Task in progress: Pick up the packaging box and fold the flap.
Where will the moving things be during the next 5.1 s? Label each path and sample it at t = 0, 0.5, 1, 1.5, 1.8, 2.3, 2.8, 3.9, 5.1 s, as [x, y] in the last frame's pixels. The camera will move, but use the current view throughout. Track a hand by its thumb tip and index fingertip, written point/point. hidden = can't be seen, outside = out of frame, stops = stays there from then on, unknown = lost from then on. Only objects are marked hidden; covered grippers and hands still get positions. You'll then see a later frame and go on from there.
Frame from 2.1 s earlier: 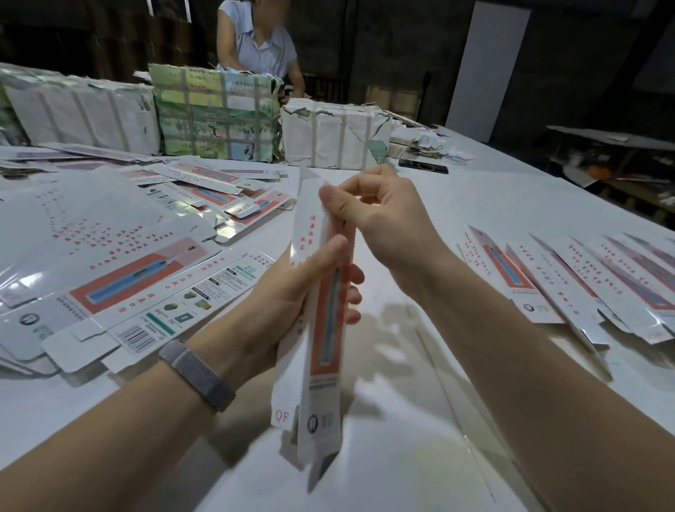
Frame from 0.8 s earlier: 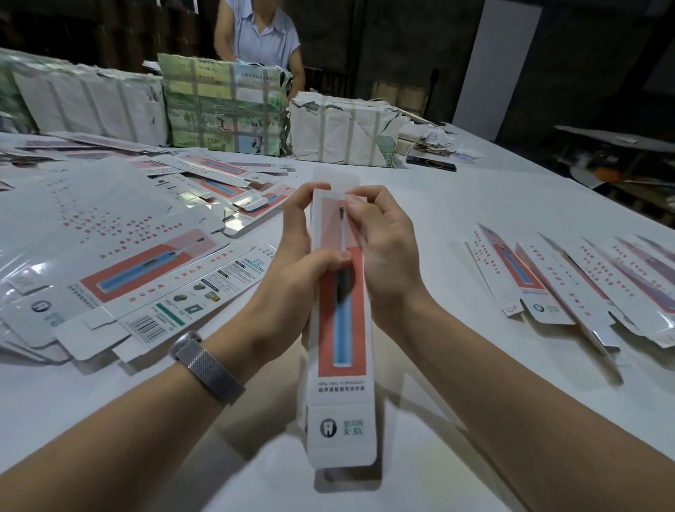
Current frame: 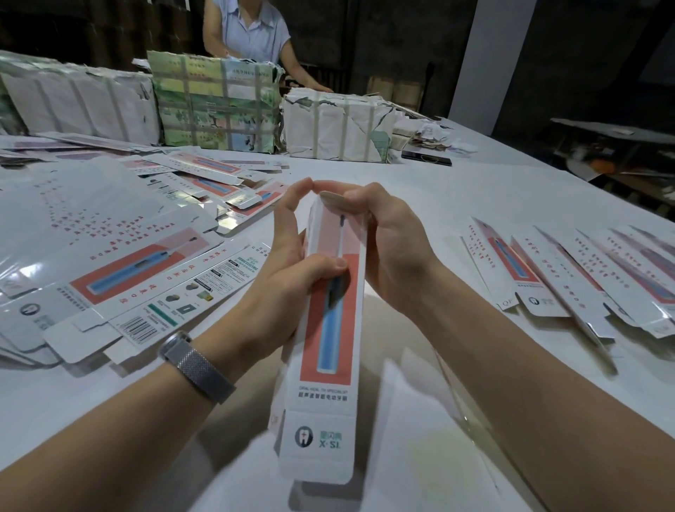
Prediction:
white and red toothbrush box: [327, 329] [325, 335] [314, 336] [308, 347] [318, 331] [364, 312] [589, 270] [588, 282] [588, 282]
white and red toothbrush box: [179, 299] [179, 299] [179, 299] [179, 299] [179, 299] [179, 299] hidden [187, 286] [319, 281]
left hand: [341, 260]/[322, 178] [347, 268]/[325, 169] [336, 262]/[322, 171] [336, 268]/[337, 180] [326, 256]/[318, 181] [330, 253]/[319, 186] [304, 256]/[323, 232] [252, 274]/[222, 274] [307, 197]/[345, 192]
right hand: [344, 200]/[311, 196] [348, 205]/[321, 192] [357, 190]/[319, 194] [344, 202]/[320, 194] [324, 208]/[310, 189] [302, 211]/[313, 172] [515, 224]/[522, 212] [279, 257]/[262, 257] [337, 197]/[338, 175]

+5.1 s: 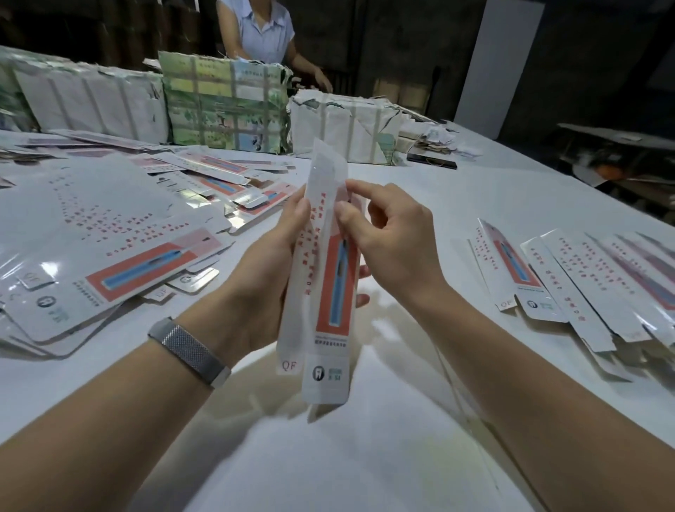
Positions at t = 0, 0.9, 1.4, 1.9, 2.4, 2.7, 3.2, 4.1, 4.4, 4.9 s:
white and red toothbrush box: [325, 280] [337, 296] [339, 301] [346, 314] [339, 322] [348, 325] [344, 336] [336, 340] [331, 348] [341, 322]
left hand: [314, 197]/[352, 193] [331, 204]/[387, 257] [384, 271]/[341, 184] [364, 252]/[330, 166] [355, 256]/[338, 198] [356, 251]/[340, 199] [365, 256]/[339, 178] [364, 270]/[347, 181] [367, 274]/[354, 187] [342, 250]/[331, 196]
right hand: [344, 198]/[345, 176] [370, 187]/[382, 216] [362, 173]/[366, 207] [348, 180]/[359, 186] [354, 193]/[337, 206] [356, 202]/[348, 203] [360, 198]/[356, 218] [373, 210]/[344, 204] [366, 210]/[347, 205] [339, 211]/[343, 194]

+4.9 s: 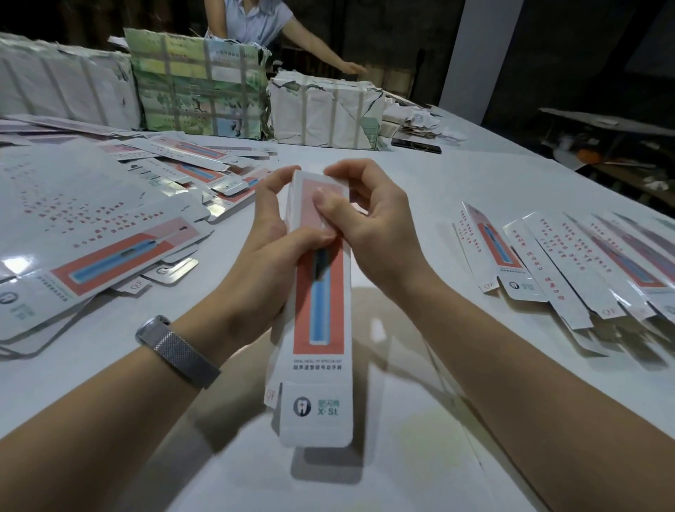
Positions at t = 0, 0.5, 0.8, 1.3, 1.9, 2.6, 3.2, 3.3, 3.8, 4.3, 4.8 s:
white and red toothbrush box: [319, 306] [357, 292] [443, 243] [629, 260] [574, 267] stops
white and red toothbrush box: [103, 262] [103, 262] [103, 262] [95, 262] [86, 262] [259, 248] [315, 278] [310, 278] [300, 288] [301, 309] [318, 306]
left hand: [324, 234]/[310, 179] [346, 252]/[303, 162] [344, 260]/[349, 181] [309, 261]/[319, 230] [194, 262]/[185, 231] [283, 186]/[309, 157] [338, 218]/[316, 174] [334, 227]/[298, 177] [317, 244]/[326, 182] [316, 200]/[364, 246] [317, 197]/[365, 245]
right hand: [320, 194]/[323, 177] [299, 194]/[311, 164] [387, 185]/[395, 150] [528, 211]/[539, 193] [292, 245]/[279, 245] [335, 178]/[335, 153] [361, 162]/[369, 121] [364, 173]/[349, 145] [334, 176]/[337, 196] [332, 186]/[353, 216] [335, 183]/[350, 217]

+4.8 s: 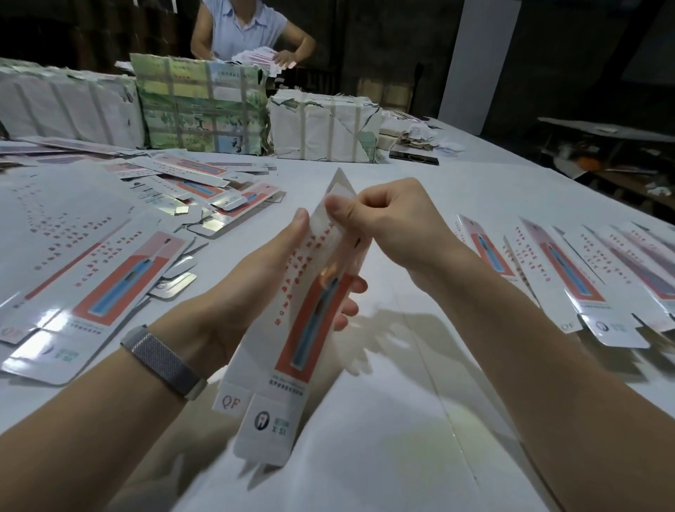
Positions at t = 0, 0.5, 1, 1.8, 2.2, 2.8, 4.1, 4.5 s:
white and red toothbrush box: [304, 320] [327, 335] [329, 307] [330, 319] [323, 321] [317, 334] [312, 332] [328, 314]
left hand: [309, 213]/[358, 257] [380, 302]/[344, 211] [335, 245]/[314, 168] [334, 237]/[319, 195] [330, 238]/[298, 181] [339, 253]/[319, 197] [331, 253]/[311, 204] [326, 241]/[300, 194]
right hand: [326, 198]/[343, 231] [338, 204]/[354, 227] [343, 174]/[344, 164] [324, 198]/[320, 205] [331, 194]/[318, 190] [335, 211]/[312, 205] [328, 206]/[310, 204] [315, 197]/[319, 190]

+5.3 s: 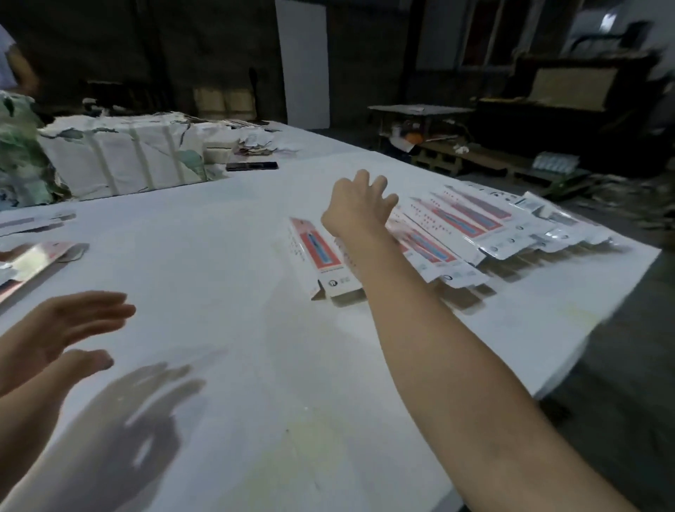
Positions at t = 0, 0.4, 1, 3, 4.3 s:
right hand: [331, 212]/[336, 197] [114, 286]/[122, 296] [36, 359]/[32, 376] [82, 246]/[120, 279] [91, 261]/[61, 274]

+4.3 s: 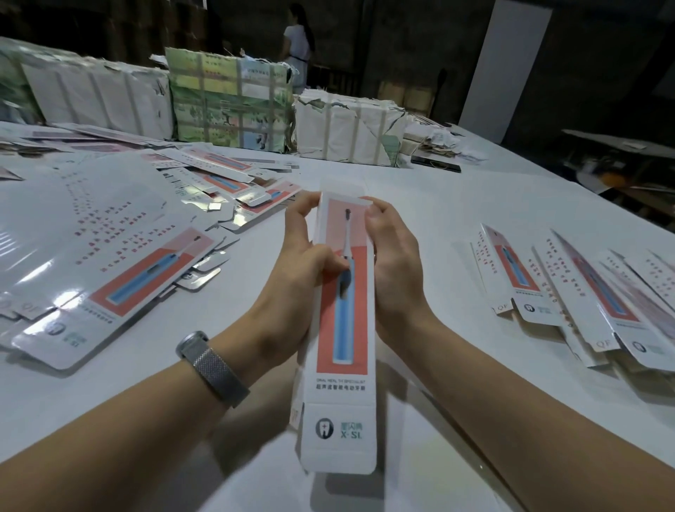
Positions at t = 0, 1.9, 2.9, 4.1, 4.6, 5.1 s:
white and red toothbrush box: [341, 322] [328, 325] [418, 289] [562, 291] stops
white and red toothbrush box: [132, 280] [132, 280] [132, 280] [132, 280] [103, 268] [168, 283]
left hand: [341, 259]/[340, 197] [336, 261]/[344, 180] [369, 288]/[357, 170] [218, 276]/[220, 265] [214, 265]/[218, 232] [216, 231]/[194, 167]
right hand: [367, 209]/[347, 212] [353, 209]/[344, 187] [365, 220]/[377, 173] [319, 269]/[302, 266] [320, 274]/[303, 275] [325, 264]/[308, 260]

